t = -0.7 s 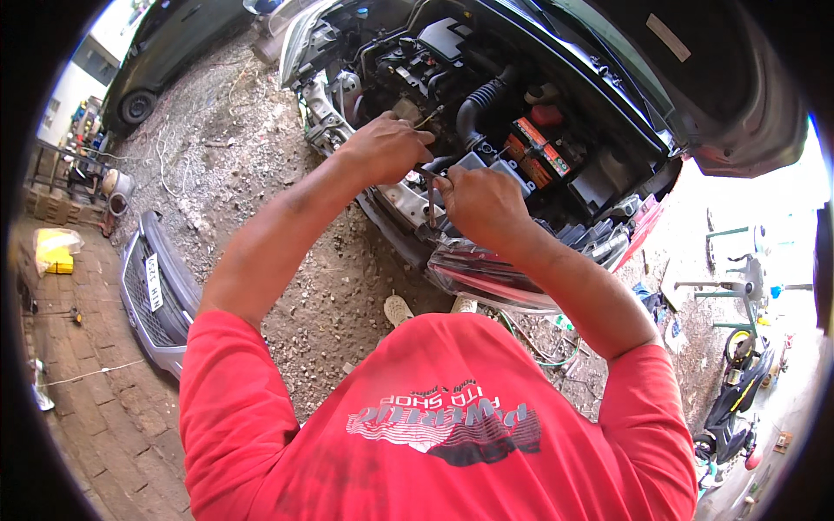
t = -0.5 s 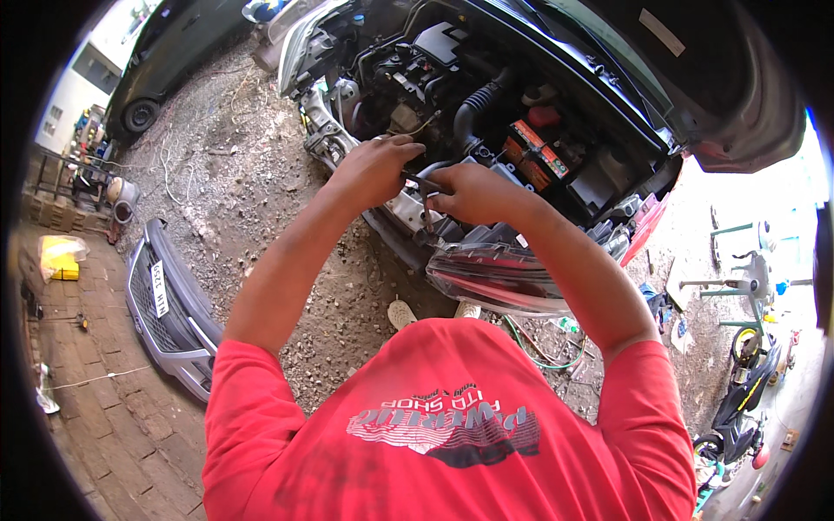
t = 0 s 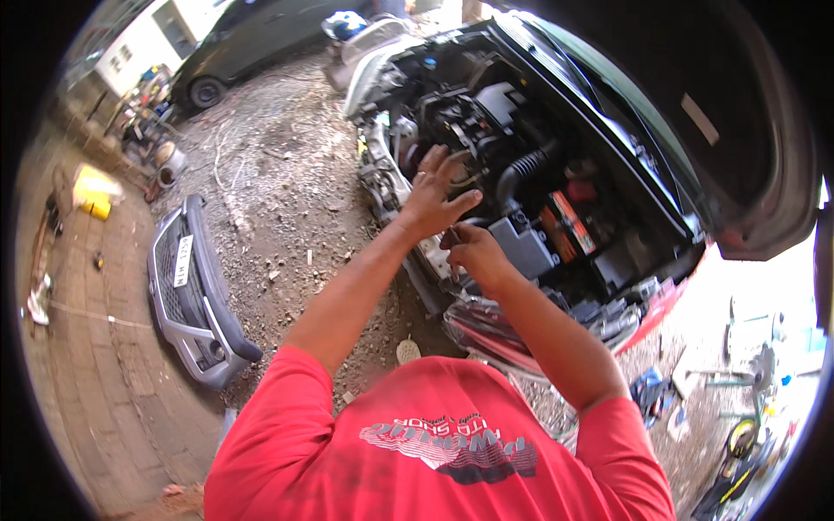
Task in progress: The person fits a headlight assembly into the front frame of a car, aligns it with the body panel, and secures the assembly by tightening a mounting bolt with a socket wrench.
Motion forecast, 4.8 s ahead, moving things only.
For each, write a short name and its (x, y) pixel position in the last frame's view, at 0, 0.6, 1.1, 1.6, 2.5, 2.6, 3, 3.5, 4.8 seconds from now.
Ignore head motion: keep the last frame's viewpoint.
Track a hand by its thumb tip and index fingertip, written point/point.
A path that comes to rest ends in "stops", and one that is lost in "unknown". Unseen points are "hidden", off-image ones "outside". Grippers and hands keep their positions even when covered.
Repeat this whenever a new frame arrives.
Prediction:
T-handle socket wrench: (452, 238) (394, 202) (215, 276) (204, 202) (285, 125) (285, 127) (280, 123) (246, 95) (251, 78)
left hand: (477, 199)/(464, 154) (273, 218)/(280, 219) (203, 186)/(207, 185) (189, 156)/(194, 156) (231, 107)/(232, 99) (227, 110)/(227, 102) (248, 79)/(248, 72) (284, 44)/(285, 42) (291, 38)/(295, 38)
right hand: (451, 258)/(442, 246) (406, 208)/(400, 199) (218, 288)/(220, 280) (205, 210)/(208, 210) (279, 129)/(281, 133) (279, 131)/(281, 136) (274, 127)/(278, 130) (237, 100)/(247, 101) (241, 85)/(250, 83)

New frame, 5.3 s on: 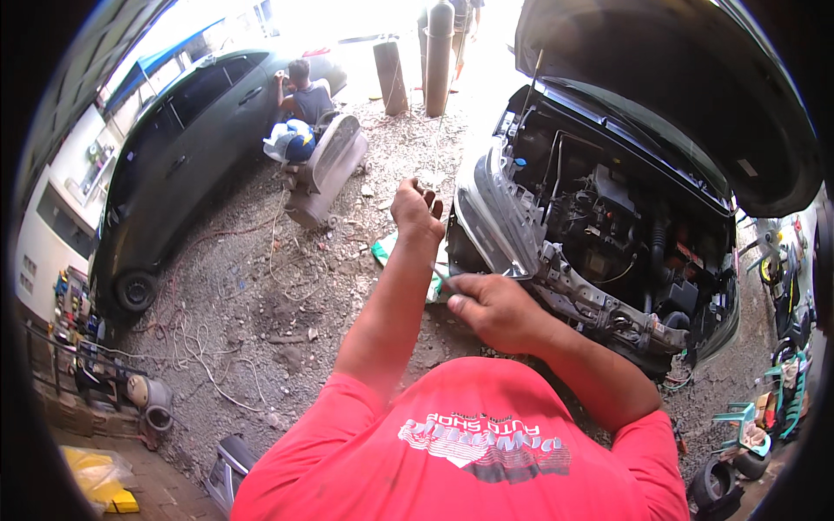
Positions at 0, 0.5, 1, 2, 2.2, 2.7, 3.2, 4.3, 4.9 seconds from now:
T-handle socket wrench: (447, 280) (430, 308) (408, 349) (441, 275) (424, 361) (574, 320) (553, 331) (610, 431) hidden
left hand: (411, 177)/(414, 184) (403, 196)/(405, 200) (395, 204)/(397, 207) (416, 197)/(417, 202) (415, 195)/(417, 200) (487, 282)/(476, 266) (483, 300)/(472, 282) (587, 389)/(589, 369) unknown
right hand: (450, 312)/(452, 311) (437, 331)/(440, 327) (425, 356)/(431, 352) (441, 303)/(442, 301) (440, 364)/(436, 354) (577, 328)/(565, 325) (557, 344)/(547, 343) (604, 436)/(601, 440) (611, 446)/(612, 444)

